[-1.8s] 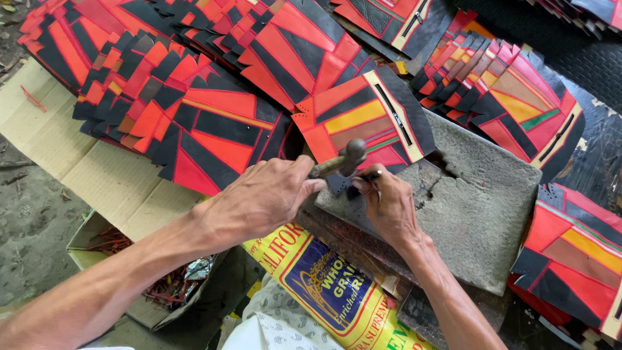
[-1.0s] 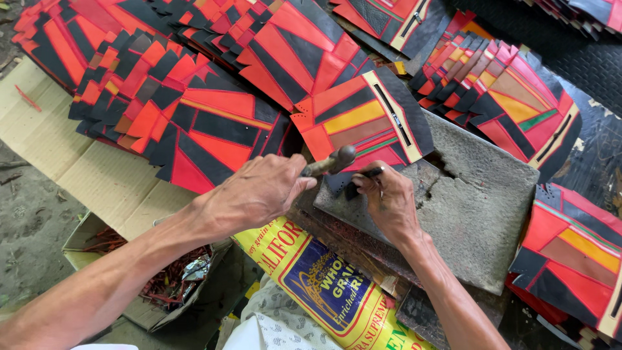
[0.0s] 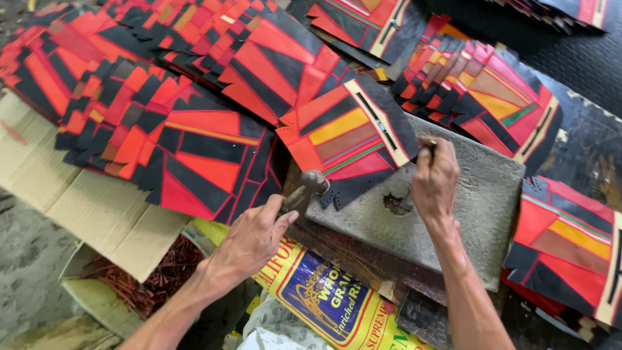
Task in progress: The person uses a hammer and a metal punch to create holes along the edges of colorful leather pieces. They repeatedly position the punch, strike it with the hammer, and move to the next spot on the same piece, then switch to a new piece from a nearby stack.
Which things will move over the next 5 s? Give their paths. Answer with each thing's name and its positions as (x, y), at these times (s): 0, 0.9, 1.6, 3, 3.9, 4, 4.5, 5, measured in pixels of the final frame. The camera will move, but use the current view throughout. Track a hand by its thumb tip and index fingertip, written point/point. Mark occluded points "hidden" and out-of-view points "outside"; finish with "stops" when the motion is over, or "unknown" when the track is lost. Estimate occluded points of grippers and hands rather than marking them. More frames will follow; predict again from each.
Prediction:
ball-peen hammer with wooden handle: (299, 196) (270, 182) (300, 203) (321, 118) (293, 114) (287, 117) stops
dark metal hole punch: (427, 144) hidden hidden hidden (392, 197) (391, 192) (389, 184) (377, 187)
patchwork leather panel with yellow and brown bands: (347, 139) (597, 229) (556, 234) stops
patchwork leather panel with yellow triangle and green stripe: (502, 105) (502, 105) (501, 107) (379, 173) (355, 145) stops
left hand: (293, 215)/(280, 214) (265, 203)/(267, 197) (294, 222)/(289, 208) (344, 147)/(331, 134) (310, 138)/(298, 131) (305, 139)/(292, 135) stops
right hand: (426, 147)/(423, 142) outside (506, 149)/(551, 155) (412, 122)/(422, 100) (370, 199)/(382, 195) (370, 193)/(380, 191) (382, 184)/(382, 184) (366, 189)/(365, 190)

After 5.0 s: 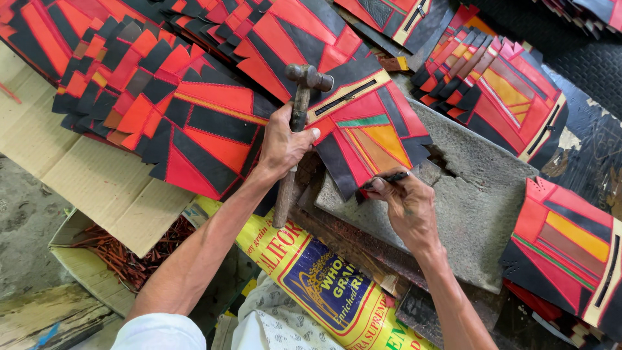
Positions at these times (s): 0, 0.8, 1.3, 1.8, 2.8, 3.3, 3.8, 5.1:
ball-peen hammer with wooden handle: (300, 104) (301, 102) (294, 94) (385, 159) (321, 180) (317, 178) (317, 178) (387, 151)
dark metal hole punch: (387, 180) (382, 182) (377, 179) (373, 179) (392, 185) (374, 182) (371, 185) hidden
left hand: (318, 129)/(306, 123) (318, 130)/(306, 124) (310, 119)/(285, 109) (387, 185)/(372, 165) (308, 201)/(296, 192) (309, 198)/(295, 190) (308, 198)/(296, 191) (372, 190)/(363, 162)
right hand: (376, 182)/(375, 183) (371, 185)/(374, 181) (369, 183)/(370, 182) (364, 185)/(367, 181) (380, 185)/(380, 183) (365, 188)/(367, 186) (363, 188)/(365, 183) (359, 188)/(360, 180)

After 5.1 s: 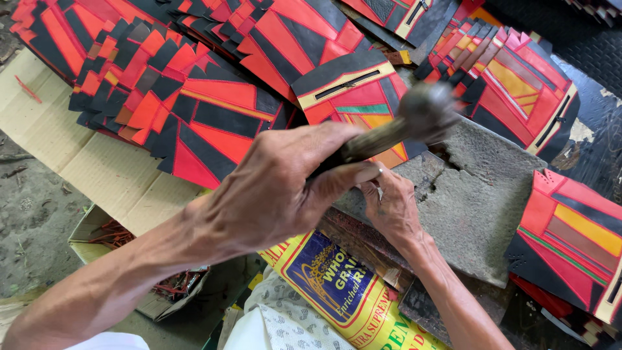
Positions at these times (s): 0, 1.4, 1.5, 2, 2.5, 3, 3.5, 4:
ball-peen hammer with wooden handle: (379, 137) (350, 158) (351, 158) (379, 152) (361, 160) (358, 153) (345, 159) (309, 162)
dark metal hole punch: hidden (378, 170) (379, 171) (377, 170) (375, 170) (374, 170) (371, 173) (370, 156)
left hand: (365, 176)/(356, 149) (337, 185)/(319, 172) (339, 186)/(319, 172) (365, 183)/(346, 163) (343, 185)/(324, 174) (347, 179)/(328, 165) (332, 180)/(316, 171) (302, 181)/(285, 177)
right hand: (362, 181)/(363, 173) (366, 173)/(366, 157) (364, 175)/(366, 164) (362, 179)/(362, 167) (365, 170)/(369, 163) (363, 172)/(368, 160) (361, 175)/(368, 172) (361, 161)/(362, 163)

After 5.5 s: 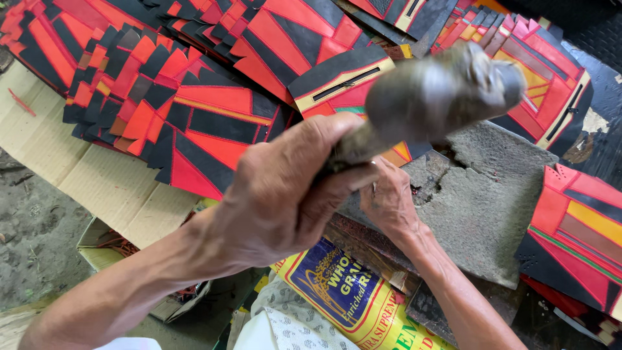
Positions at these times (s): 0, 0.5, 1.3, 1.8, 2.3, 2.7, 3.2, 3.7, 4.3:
ball-peen hammer with wooden handle: (367, 138) (318, 147) (315, 162) (314, 162) (314, 161) (346, 154) (338, 159) (327, 157) (332, 160)
dark metal hole punch: hidden (377, 161) (369, 169) (368, 170) (365, 174) (361, 175) (359, 172) (369, 165) (369, 167)
left hand: (361, 174)/(355, 138) (315, 171)/(302, 160) (307, 181)/(290, 176) (308, 180)/(289, 177) (307, 181)/(288, 177) (331, 186)/(319, 166) (323, 190)/(308, 178) (316, 188)/(302, 175) (319, 191)/(310, 175)

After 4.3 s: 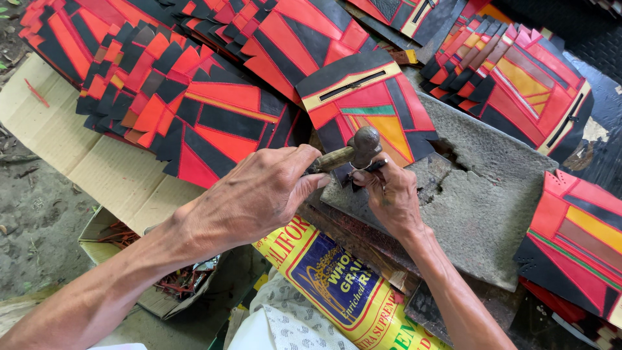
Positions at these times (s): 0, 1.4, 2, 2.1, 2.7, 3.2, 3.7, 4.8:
ball-peen hammer with wooden handle: (337, 157) (331, 152) (363, 145) (392, 132) (307, 149) (309, 119) (325, 80) (337, 71)
dark metal hole punch: (372, 167) (377, 164) (367, 171) (370, 172) (390, 182) (408, 202) (459, 204) (381, 174)
patchwork leather panel with yellow triangle and green stripe: (367, 116) (367, 116) (367, 116) (367, 116) (367, 116) (376, 117) (355, 129) (367, 120)
left hand: (323, 186)/(315, 170) (319, 180)/(305, 168) (351, 173)/(342, 150) (366, 172)/(365, 137) (307, 164)/(294, 165) (329, 138)/(311, 134) (317, 108)/(313, 87) (341, 92)/(316, 92)
right hand: (363, 170)/(362, 165) (363, 169)/(367, 169) (358, 173)/(358, 169) (359, 175)/(358, 172) (373, 184)/(377, 175) (391, 205)/(389, 204) (457, 203)/(453, 201) (371, 176)/(368, 174)

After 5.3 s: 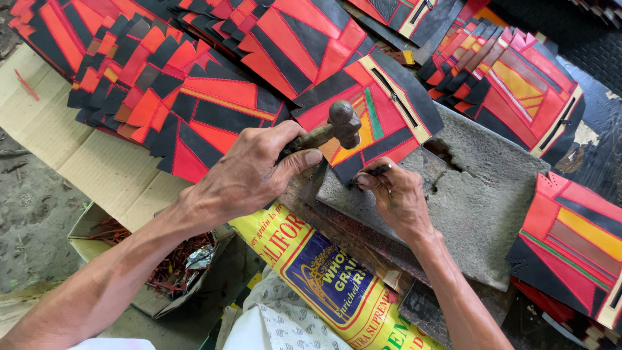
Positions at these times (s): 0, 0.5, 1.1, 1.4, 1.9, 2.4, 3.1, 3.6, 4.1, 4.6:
ball-peen hammer with wooden handle: (319, 135) (393, 132) (342, 158) (343, 158) (391, 131) (363, 160) (350, 149) (389, 149) (351, 149) (359, 146)
dark metal hole punch: (374, 172) (378, 168) (381, 164) (380, 166) (373, 167) (376, 165) (380, 162) (382, 161) (383, 160) (376, 163)
left hand: (317, 158)/(301, 153) (366, 183)/(363, 146) (331, 179)/(310, 169) (331, 181)/(315, 169) (376, 171)/(354, 152) (356, 180)/(336, 167) (336, 173)/(314, 162) (380, 169)/(364, 154) (339, 172)/(321, 161) (353, 167)/(336, 150)
right hand: (367, 176)/(364, 172) (362, 181)/(359, 172) (373, 169)/(375, 165) (371, 168)/(371, 168) (364, 171)/(364, 167) (361, 171)/(359, 162) (365, 163)/(365, 159) (361, 168)/(361, 160) (368, 159)/(367, 154) (364, 162)/(365, 158)

